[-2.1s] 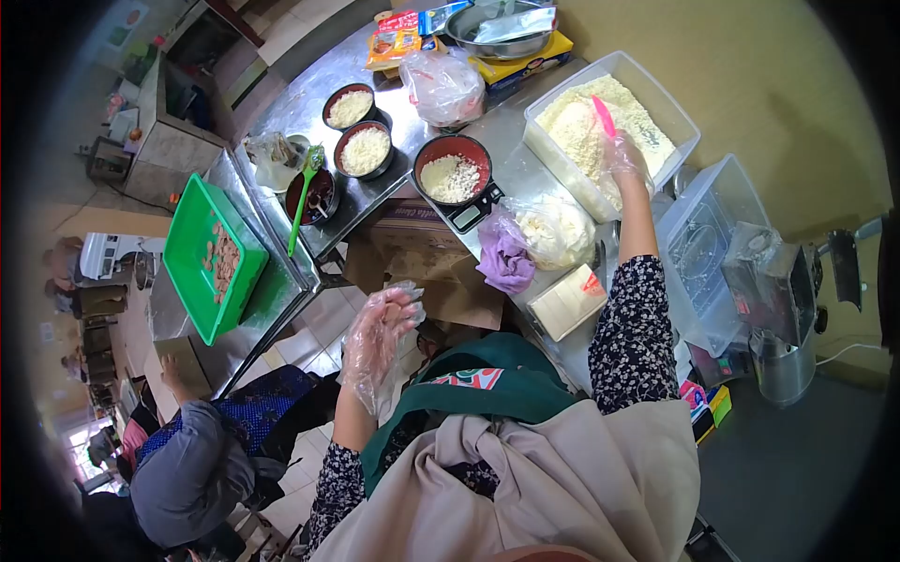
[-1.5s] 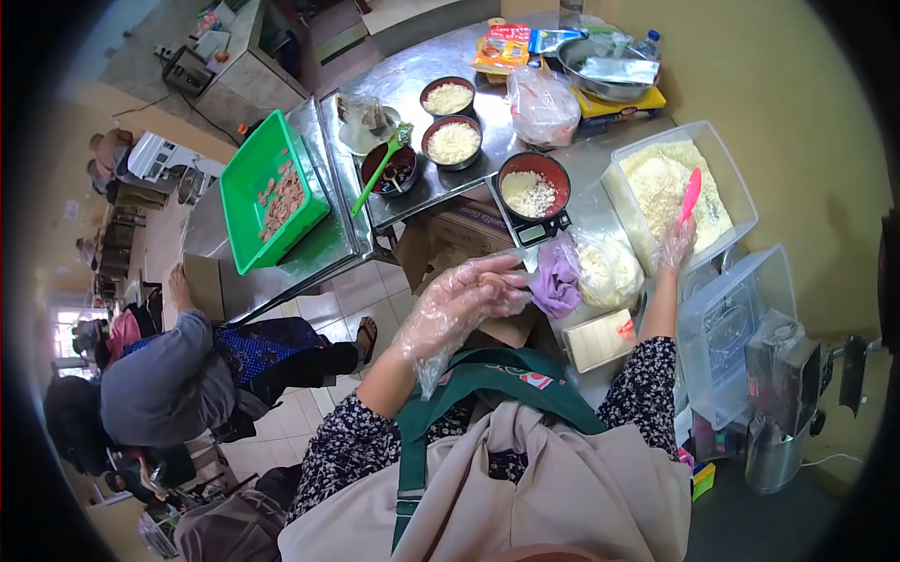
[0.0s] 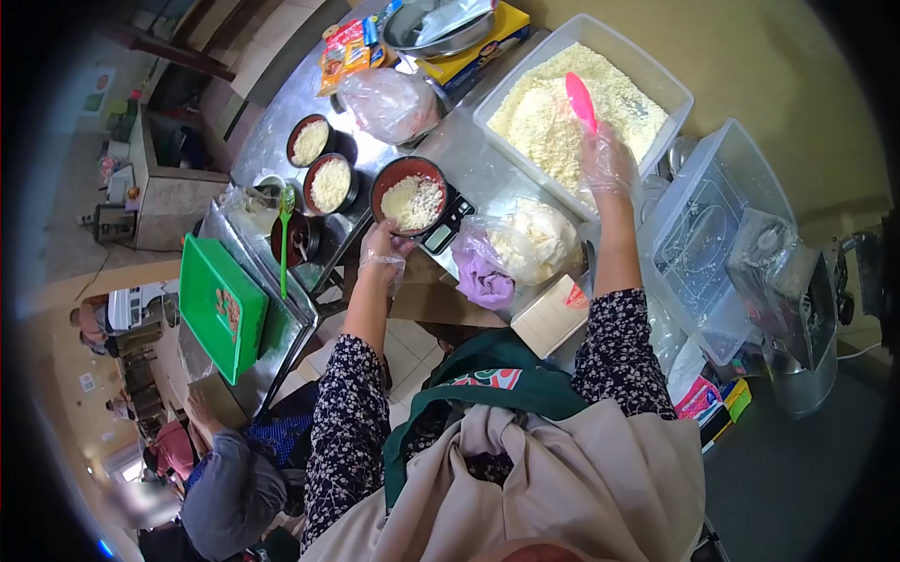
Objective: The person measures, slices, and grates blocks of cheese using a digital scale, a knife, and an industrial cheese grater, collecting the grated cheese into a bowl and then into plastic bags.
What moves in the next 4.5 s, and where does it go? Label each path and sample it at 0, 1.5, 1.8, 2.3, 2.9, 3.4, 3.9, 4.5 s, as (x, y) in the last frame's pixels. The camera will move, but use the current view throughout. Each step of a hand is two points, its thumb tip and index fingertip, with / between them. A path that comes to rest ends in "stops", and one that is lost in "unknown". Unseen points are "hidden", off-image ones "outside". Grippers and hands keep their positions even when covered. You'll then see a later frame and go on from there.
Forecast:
pink plastic spoon: (581, 103) (380, 288) (415, 260) (579, 94) (554, 135) (589, 90) (538, 104) (555, 127)
red and black bowl: (411, 197) (391, 265) (399, 256) (440, 231) (444, 148) (520, 106) (497, 127) (424, 156)
left hand: (393, 217)/(396, 217) (331, 249)/(352, 226) (343, 243)/(373, 223) (382, 222)/(410, 204) (391, 139)/(404, 140) (471, 83)/(481, 92) (440, 114)/(466, 113) (368, 158)/(398, 148)
right hand: (588, 130)/(596, 131) (431, 303)/(415, 282) (462, 281)/(465, 263) (584, 114)/(593, 120) (562, 144)/(554, 158) (604, 131)/(602, 122) (569, 149)/(566, 141) (550, 145)/(557, 160)

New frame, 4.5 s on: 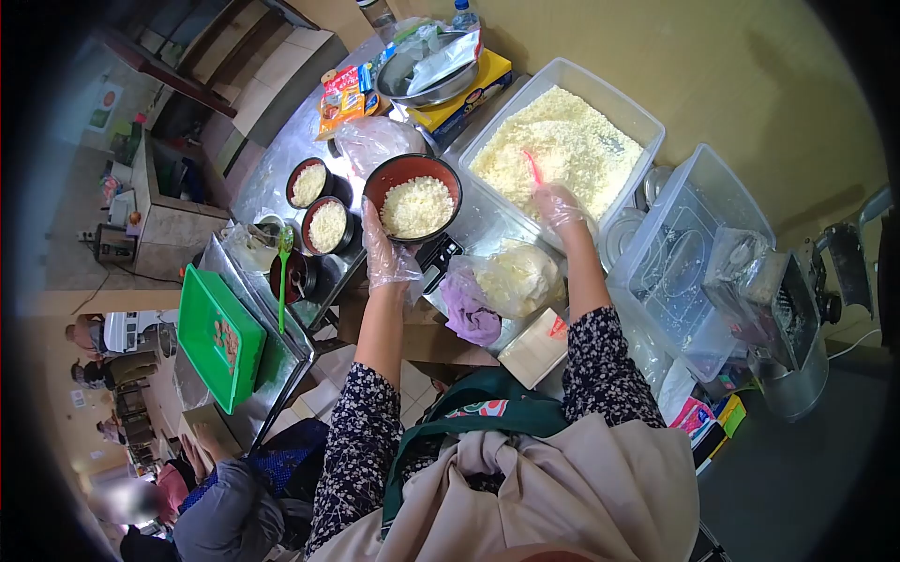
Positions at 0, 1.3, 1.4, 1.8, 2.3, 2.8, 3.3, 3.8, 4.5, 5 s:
pink plastic spoon: (534, 169) (543, 124) (538, 134) (544, 165) (529, 146) (559, 153) (523, 177) (535, 142) (569, 162) (552, 185)
red and black bowl: (413, 200) (425, 188) (415, 192) (442, 181) (505, 158) (454, 173) (432, 179) (493, 166) (404, 204) (371, 234)
left hand: (363, 202)/(390, 193) (375, 193)/(404, 184) (366, 198)/(392, 190) (400, 176)/(424, 172) (462, 148)/(476, 149) (408, 172)/(430, 165) (391, 181)/(410, 174) (447, 160)/(471, 155) (366, 213)/(389, 203) (339, 248)/(357, 236)
right hand: (530, 186)/(538, 200) (549, 143)/(556, 150) (540, 153)/(547, 160) (553, 168)/(545, 178) (556, 186)/(559, 165) (563, 177)/(571, 178) (533, 190)/(529, 201) (555, 183)/(561, 163) (570, 192)/(578, 169) (447, 268)/(448, 259)

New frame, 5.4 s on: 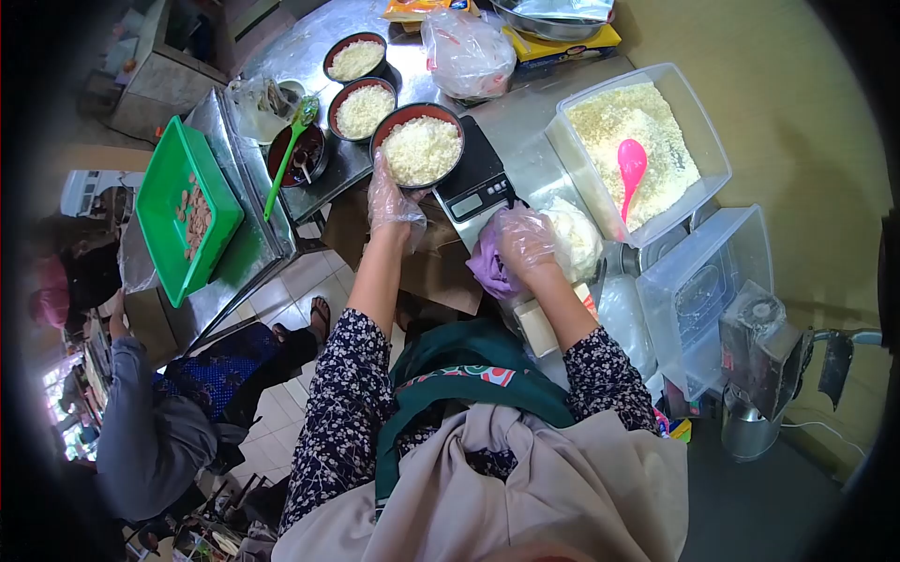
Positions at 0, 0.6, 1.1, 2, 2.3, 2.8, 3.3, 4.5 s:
red and black bowl: (419, 146) (415, 152) (421, 147) (426, 143) (434, 141) (451, 146) stops
left hand: (381, 150)/(400, 146) (374, 159)/(393, 155) (382, 150)/(399, 149) (386, 146)/(403, 143) (395, 142)/(411, 139) (415, 142)/(427, 146) (420, 143)/(430, 149) (360, 345)/(357, 350)
right hand: (503, 229)/(506, 228) (511, 229)/(519, 224) (491, 223)/(491, 210) (492, 243)/(498, 229) (492, 243)/(499, 231) (494, 244)/(500, 236) (496, 241)/(502, 231) (642, 178)/(649, 182)

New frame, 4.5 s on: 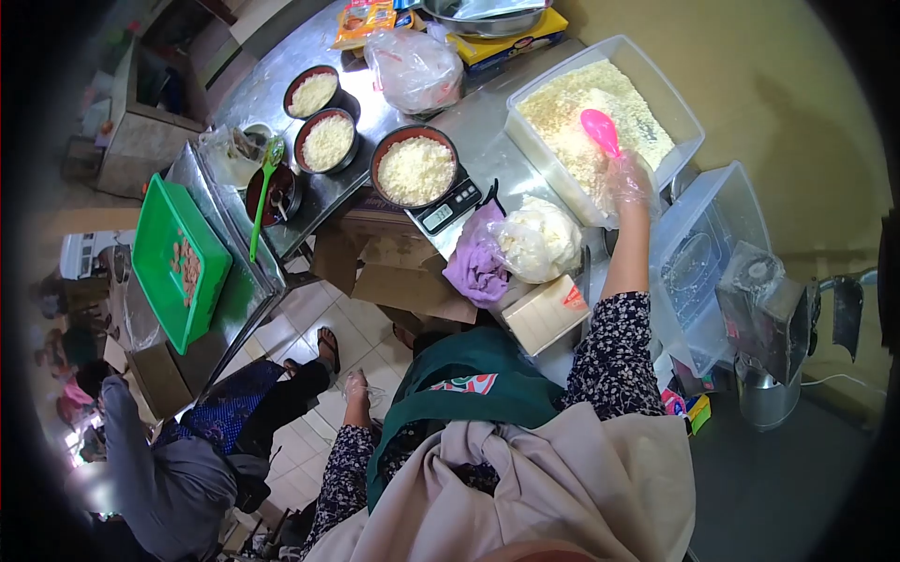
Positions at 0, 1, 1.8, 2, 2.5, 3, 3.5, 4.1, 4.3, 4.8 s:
pink plastic spoon: (603, 136) (588, 131) (589, 112) (604, 130) (577, 136) (605, 119) (440, 149) (430, 150) (447, 149) (447, 147)
left hand: (363, 369)/(362, 374) (365, 349)/(355, 348) (370, 347)/(362, 346) (372, 345)/(363, 343) (374, 343)/(365, 341) (372, 349)/(363, 350) (365, 356)/(359, 357) (360, 376)/(354, 375) (361, 373)/(354, 373) (371, 365)/(368, 364)
right hand: (610, 157)/(619, 160) (598, 142)/(597, 152) (596, 133)/(599, 140) (611, 146)/(613, 150) (584, 149)/(584, 158) (609, 138)/(604, 146) (459, 169)/(465, 167) (448, 178)/(454, 152) (467, 172)/(467, 155) (468, 174)/(468, 160)

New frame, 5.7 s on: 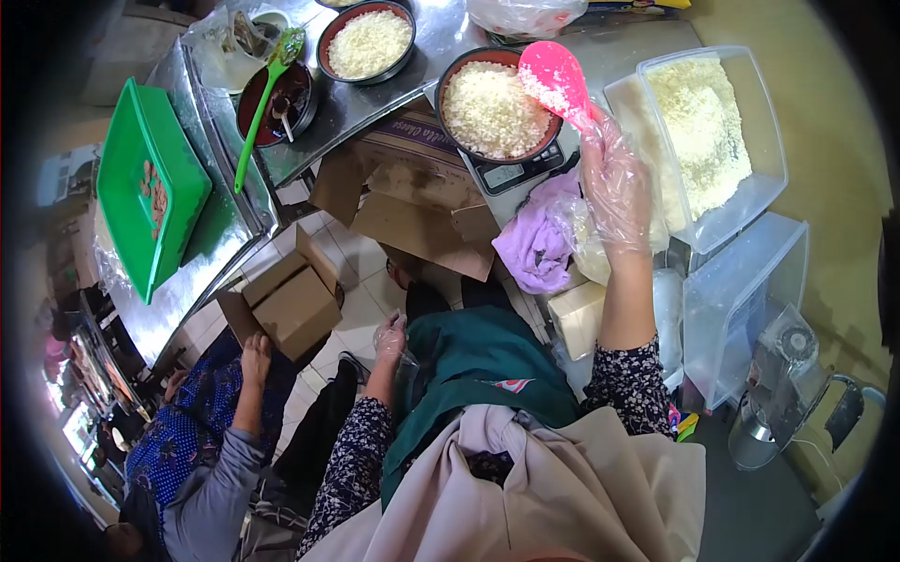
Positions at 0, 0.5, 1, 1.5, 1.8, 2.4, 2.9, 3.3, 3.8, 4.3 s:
pink plastic spoon: (560, 87) (557, 91) (711, 149) (701, 141) (701, 133) (702, 134) (699, 146) (702, 153) (701, 166) (701, 166)
red and black bowl: (496, 107) (496, 107) (499, 105) (396, 126) (382, 111) (368, 53) stops
red and black bowl: (367, 44) (367, 44) (367, 44) (367, 44) (367, 44) outside stops
red and black bowl: (342, 3) (342, 3) (342, 3) (342, 3) (342, 3) outside stops
left hand: (402, 317)/(397, 315) (392, 305)/(389, 302) (477, 135)/(455, 112) (378, 162)/(384, 149) (370, 143)/(384, 134) (357, 84)/(361, 71) (358, 227)/(356, 217) (174, 307)/(179, 292) (492, 328)/(499, 280) (594, 350)/(641, 297)
right hand: (589, 136)/(591, 112) (582, 135)/(572, 120) (704, 187)/(723, 165) (701, 179)/(719, 164) (703, 181)/(720, 165) (701, 180)/(718, 166) (707, 189)/(724, 178) (714, 209)/(731, 197) (617, 382)/(633, 370) (608, 362)/(623, 351)

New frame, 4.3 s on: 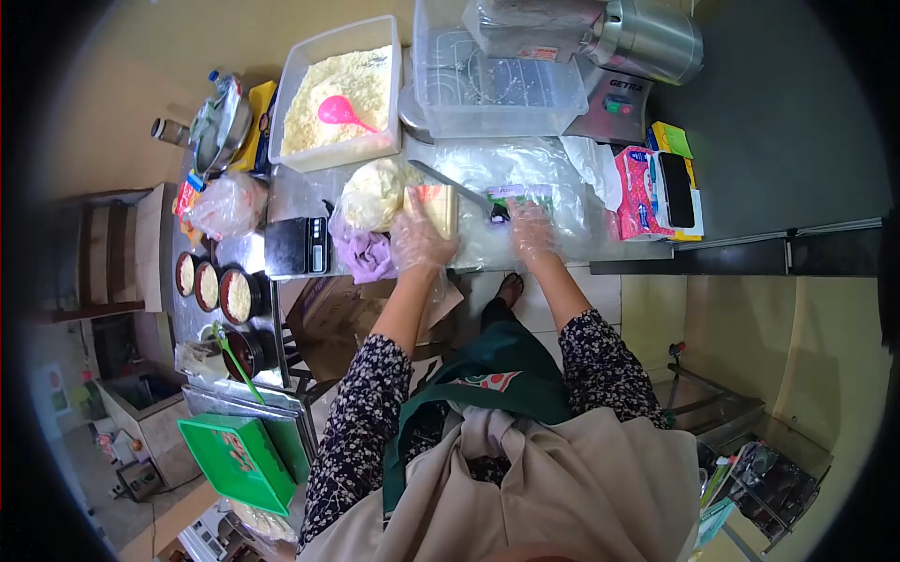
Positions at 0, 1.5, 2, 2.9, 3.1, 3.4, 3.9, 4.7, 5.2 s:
left hand: (456, 239)/(404, 190) (453, 235)/(406, 190) (449, 236)/(406, 193) (543, 180)/(513, 141) (613, 182)/(597, 144) (630, 234)/(616, 202) (640, 259)/(624, 231) (631, 271)/(619, 246) (631, 276)/(620, 252)
right hand: (516, 221)/(514, 202) (821, 260)/(827, 245) (829, 259)/(828, 251) unknown

